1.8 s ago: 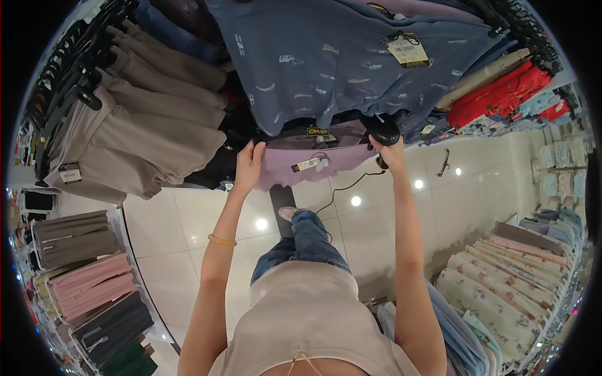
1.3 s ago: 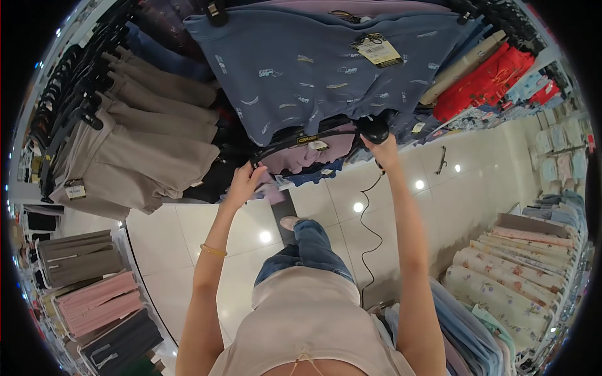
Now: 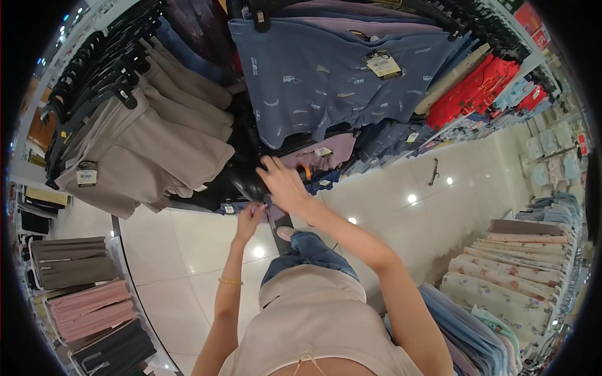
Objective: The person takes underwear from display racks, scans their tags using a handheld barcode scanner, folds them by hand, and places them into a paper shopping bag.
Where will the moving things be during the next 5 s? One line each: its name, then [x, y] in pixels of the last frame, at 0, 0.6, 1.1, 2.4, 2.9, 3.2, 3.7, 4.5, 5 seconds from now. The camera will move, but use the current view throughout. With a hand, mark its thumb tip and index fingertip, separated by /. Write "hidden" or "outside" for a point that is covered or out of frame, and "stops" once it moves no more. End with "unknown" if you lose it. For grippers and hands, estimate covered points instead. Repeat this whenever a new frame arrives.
light purple boxer briefs with tag: [274, 213] [333, 198] [330, 235] [321, 287] [334, 270] [297, 259] [155, 256] [80, 260] [70, 169]
black handheld barcode scanner: [256, 180] [231, 302] [240, 304] [234, 332] [220, 339] [185, 339] [116, 317] hidden hidden
left hand: [260, 211]/[260, 209] [335, 188]/[336, 185] [347, 191]/[345, 184] [354, 273]/[355, 252] [318, 274]/[295, 241] [257, 276]/[228, 247] [108, 294]/[125, 280] [54, 272]/[61, 268] [62, 182]/[61, 177]
right hand: [272, 185]/[261, 168] [252, 312]/[240, 299] [269, 313]/[250, 290] [337, 291]/[355, 244] [367, 288]/[363, 251] [359, 259]/[356, 232] [215, 244]/[198, 225] [114, 235]/[116, 232] [79, 160]/[83, 161]

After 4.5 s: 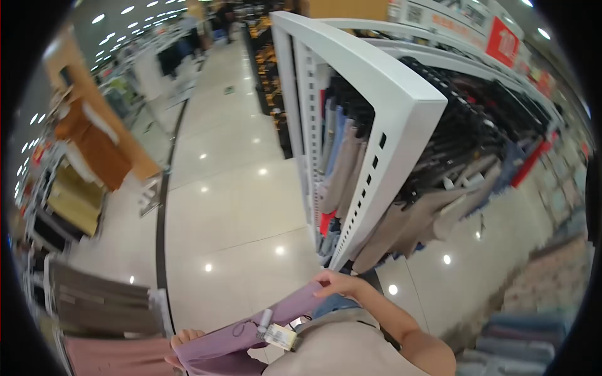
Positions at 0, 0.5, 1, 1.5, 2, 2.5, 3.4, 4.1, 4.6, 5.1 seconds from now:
light purple boxer briefs with tag: [243, 337] [219, 196] [228, 120] [230, 95] [299, 55] [345, 37] [394, 34] [441, 50] [452, 58] [466, 58]
black handheld barcode scanner: hidden hidden [179, 110] [235, 67] [271, 47] [294, 36] [368, 30] [415, 33] [434, 41] [447, 44]
left hand: [162, 353]/[180, 347] [201, 210]/[194, 203] [210, 101]/[210, 103] [213, 67]/[212, 74] [270, 62]/[270, 63] [320, 51]/[321, 52] [392, 39]/[393, 41] [435, 47]/[439, 47] [450, 56]/[454, 56] [460, 57]/[460, 57]
right hand: [314, 296]/[308, 292] [242, 189]/[249, 192] [256, 132]/[260, 139] [269, 112]/[266, 115] [348, 43]/[344, 51] [372, 20]/[372, 26] [381, 30]/[383, 31] [429, 50]/[432, 51] [453, 59]/[455, 62] [466, 57]/[470, 62]

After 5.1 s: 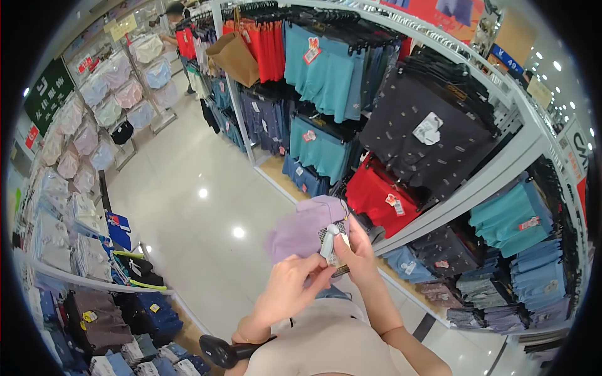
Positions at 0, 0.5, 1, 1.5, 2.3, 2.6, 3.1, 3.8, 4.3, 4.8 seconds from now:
light purple boxer briefs with tag: [306, 230] [263, 165] [265, 91] [238, 83] [160, 88] [154, 116] [121, 126] [111, 136] [100, 161] [94, 164]
black handheld barcode scanner: [224, 352] [168, 205] [182, 107] [174, 80] [140, 81] [121, 109] [102, 126] [80, 145] [71, 156] [68, 162]
left hand: [330, 271]/[326, 274] [265, 164]/[258, 140] [263, 95]/[261, 86] [222, 82]/[225, 78] [159, 81]/[164, 77] [145, 110]/[150, 107] [125, 124]/[128, 127] [106, 130]/[113, 127] [90, 147]/[95, 143] [85, 159]/[87, 155]
right hand: [334, 235]/[331, 210] [272, 168]/[262, 160] [282, 96]/[279, 84] [258, 91]/[261, 86] [160, 83]/[157, 105] [177, 107]/[178, 129] [123, 119]/[122, 117] [110, 156]/[118, 142] [103, 189]/[113, 182] [91, 198]/[102, 195]

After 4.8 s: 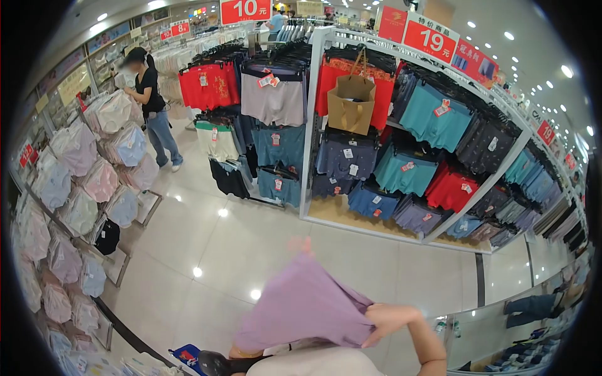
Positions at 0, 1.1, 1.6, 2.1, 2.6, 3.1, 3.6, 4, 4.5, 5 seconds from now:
light purple boxer briefs with tag: [306, 308] [403, 279] [342, 288] [328, 293] [328, 300] [287, 299] [291, 273] [294, 274] [236, 275] [234, 290]
black handheld barcode scanner: [219, 365] [230, 359] [225, 365] [217, 365] [216, 366] [211, 355] [218, 344] [215, 339] [209, 349] [204, 356]
left hand: [323, 311]/[336, 296] [327, 287]/[332, 269] [322, 293]/[327, 253] [291, 298]/[307, 266] [283, 315]/[295, 300] [250, 283]/[259, 246] [266, 282]/[269, 275] [274, 280]/[283, 266] [241, 268]/[239, 258] [242, 307]/[244, 302]
right hand: [366, 347]/[375, 325] [447, 291]/[444, 246] [339, 331]/[324, 293] [366, 286]/[352, 277] [351, 226]/[336, 229] [319, 263]/[305, 258] [324, 235]/[305, 227] [328, 252]/[312, 246] [285, 331]/[261, 322] [273, 285]/[275, 275]

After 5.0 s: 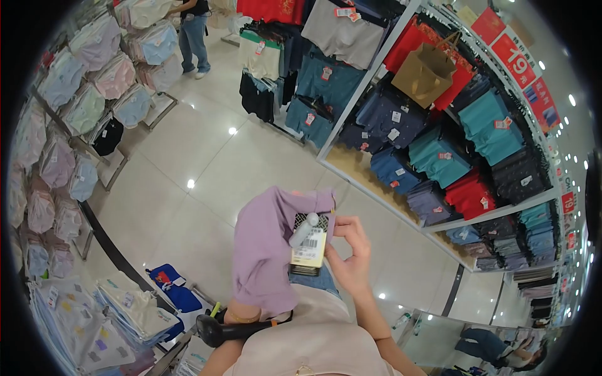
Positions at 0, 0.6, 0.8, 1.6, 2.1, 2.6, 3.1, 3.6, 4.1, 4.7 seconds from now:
light purple boxer briefs with tag: [275, 240] [337, 238] [361, 271] [428, 258] [467, 255] [490, 202] [399, 117] [418, 122] [418, 125] [441, 141]
black handheld barcode scanner: [220, 330] [209, 341] [211, 339] [221, 340] [247, 327] [334, 284] [388, 208] [368, 193] [431, 151] [450, 146]
left hand: [285, 268]/[289, 261] [238, 241]/[246, 245] [341, 292]/[348, 267] [364, 295]/[364, 271] [377, 300]/[372, 287] [403, 204]/[390, 203] [406, 111]/[400, 99] [409, 90]/[411, 87] [413, 108]/[416, 117] [444, 145]/[437, 145]
right hand: [323, 243]/[330, 231] [353, 273]/[352, 266] [360, 319]/[359, 302] [480, 245]/[503, 234] [551, 197]/[539, 221] [560, 174]/[553, 192] [419, 214]/[410, 204] [396, 212]/[379, 202] [424, 155]/[429, 152] [441, 147]/[444, 149]

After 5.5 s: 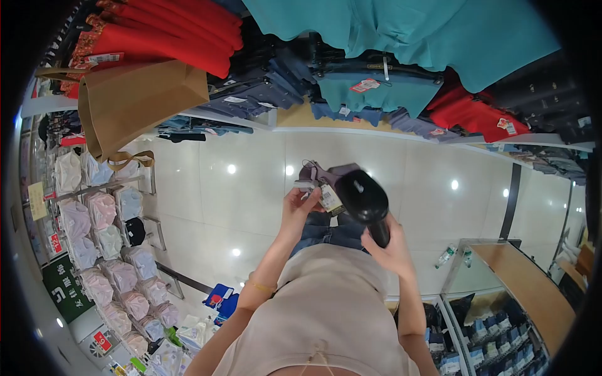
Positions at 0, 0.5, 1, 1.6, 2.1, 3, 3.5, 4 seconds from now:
light purple boxer briefs with tag: [322, 179] [317, 174] [280, 202] [232, 209] [199, 227] [195, 254] [188, 261] [185, 195]
black handheld barcode scanner: [364, 200] [333, 219] [327, 194] [295, 213] [317, 291] [138, 257] [143, 277] [135, 277]
left hand: [318, 190]/[320, 189] [307, 187]/[307, 184] [254, 205]/[262, 197] [202, 210]/[206, 203] [163, 194]/[158, 189] [194, 264]/[195, 243] [201, 273]/[193, 255] [171, 198]/[174, 192]
right hand: [364, 235]/[369, 214] [342, 251]/[350, 229] [310, 224]/[319, 202] [274, 228]/[275, 213] [296, 312]/[294, 265] [154, 289]/[143, 265] [159, 304]/[148, 287] [151, 298]/[132, 276]

